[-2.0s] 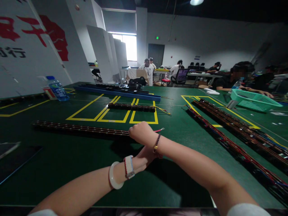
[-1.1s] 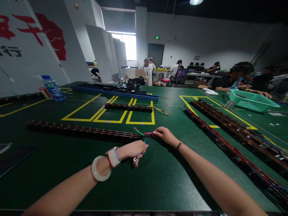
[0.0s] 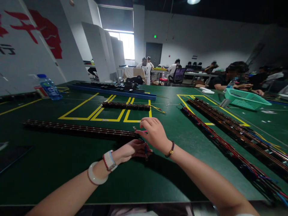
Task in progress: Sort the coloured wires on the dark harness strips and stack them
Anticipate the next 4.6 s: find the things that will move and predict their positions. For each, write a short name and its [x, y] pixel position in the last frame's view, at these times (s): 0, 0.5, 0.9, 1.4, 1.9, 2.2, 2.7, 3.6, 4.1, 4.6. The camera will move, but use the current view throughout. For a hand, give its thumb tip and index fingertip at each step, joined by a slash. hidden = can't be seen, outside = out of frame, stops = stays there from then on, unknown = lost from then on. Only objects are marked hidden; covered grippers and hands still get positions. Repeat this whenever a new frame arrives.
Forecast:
long dark harness strip with coloured wires: [83, 130] [85, 130] [87, 131] [87, 131] [89, 131] [89, 131] [88, 131] [87, 132] stops
left hand: [147, 144]/[149, 147] [150, 143]/[149, 147] [150, 142]/[153, 144] [148, 144]/[150, 143] [150, 140]/[151, 141] [151, 137]/[152, 141] [150, 139]/[153, 143] [150, 140]/[154, 142] [149, 140]/[150, 145] [149, 141]/[151, 144]
right hand: [136, 132]/[139, 128] [152, 129]/[149, 124] [152, 138]/[155, 141] [148, 147]/[149, 150] [152, 146]/[150, 145] [157, 143]/[158, 146] [154, 126]/[155, 130] [150, 148]/[159, 152] [147, 125]/[154, 132] [127, 125]/[128, 127]

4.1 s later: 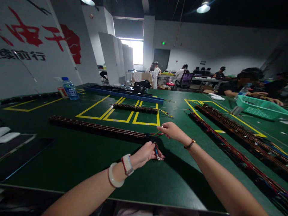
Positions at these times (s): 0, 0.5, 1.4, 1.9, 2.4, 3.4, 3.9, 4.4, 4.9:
left hand: [158, 142]/[158, 147] [158, 142]/[160, 146] [155, 139]/[154, 149] [154, 140]/[157, 147] [153, 143]/[155, 140] [159, 145]/[161, 144] [158, 142]/[158, 144] [159, 140]/[161, 143] [161, 142]/[163, 143]
right hand: [157, 128]/[163, 134] [137, 126]/[137, 128] [158, 135]/[158, 137] [159, 134]/[158, 134] [151, 145]/[140, 140] [159, 139]/[160, 141] [160, 147]/[160, 149] [162, 145]/[162, 147] [162, 141]/[164, 145]

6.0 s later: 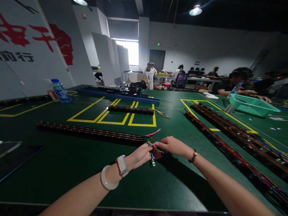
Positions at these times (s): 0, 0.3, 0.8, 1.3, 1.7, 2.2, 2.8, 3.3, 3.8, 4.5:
left hand: [156, 146]/[158, 148] [154, 147]/[158, 147] [156, 147]/[156, 152] [155, 145]/[157, 151] [153, 145]/[154, 151] [153, 149]/[148, 160] [152, 149]/[154, 147] [154, 149]/[158, 149] [155, 144]/[158, 145] [155, 139]/[159, 144]
right hand: [156, 142]/[164, 151] [157, 145]/[164, 154] [138, 129]/[142, 132] [142, 123]/[146, 128] [157, 134]/[155, 134] [157, 133]/[157, 134] [148, 150]/[139, 145] [153, 140]/[155, 135] [155, 143]/[158, 146] [158, 151]/[157, 149]

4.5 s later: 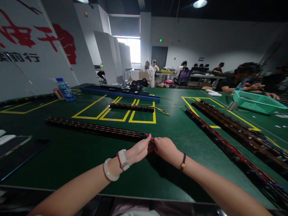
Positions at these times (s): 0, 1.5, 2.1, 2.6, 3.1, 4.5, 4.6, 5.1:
left hand: [153, 135]/[157, 140] [155, 139]/[158, 140] [155, 140]/[156, 142] [154, 138]/[159, 142] [154, 143]/[157, 142] [151, 138]/[153, 145] [152, 139]/[152, 147] [152, 140]/[151, 147]
right hand: [156, 147]/[155, 144] [158, 139]/[160, 142] [148, 121]/[151, 125] [156, 125]/[162, 134] [157, 141]/[164, 149] [155, 131]/[154, 131] stops

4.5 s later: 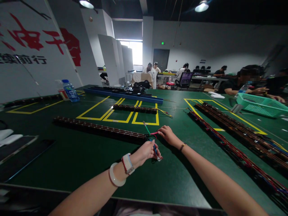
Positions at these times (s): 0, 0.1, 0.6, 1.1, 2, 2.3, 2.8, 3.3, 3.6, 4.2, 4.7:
right hand: [158, 133]/[157, 133] [158, 133]/[157, 133] [158, 132]/[157, 131] [150, 141]/[143, 136] [156, 136]/[157, 134] [157, 138]/[159, 140] [156, 153]/[157, 143] [160, 144]/[159, 144] [160, 143]/[158, 144] [159, 141]/[159, 142] [160, 141]/[160, 141]

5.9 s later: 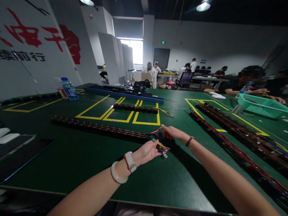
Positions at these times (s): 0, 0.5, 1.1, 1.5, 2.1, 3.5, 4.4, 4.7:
long dark harness strip with coloured wires: [102, 129] [101, 129] [102, 129] [101, 129] [105, 129] [139, 120] [139, 113] [138, 113]
left hand: [160, 141]/[163, 144] [159, 142]/[162, 144] [160, 143]/[160, 147] [157, 142]/[160, 144] [159, 143]/[153, 153] [127, 114]/[128, 111] [137, 109]/[138, 107] [134, 109]/[135, 107]
right hand: [160, 126]/[164, 137] [162, 135]/[168, 144] [137, 125]/[140, 127] [169, 123]/[170, 133] [167, 130]/[169, 139] [179, 122]/[179, 120] [172, 117]/[172, 115] [170, 117]/[171, 115]

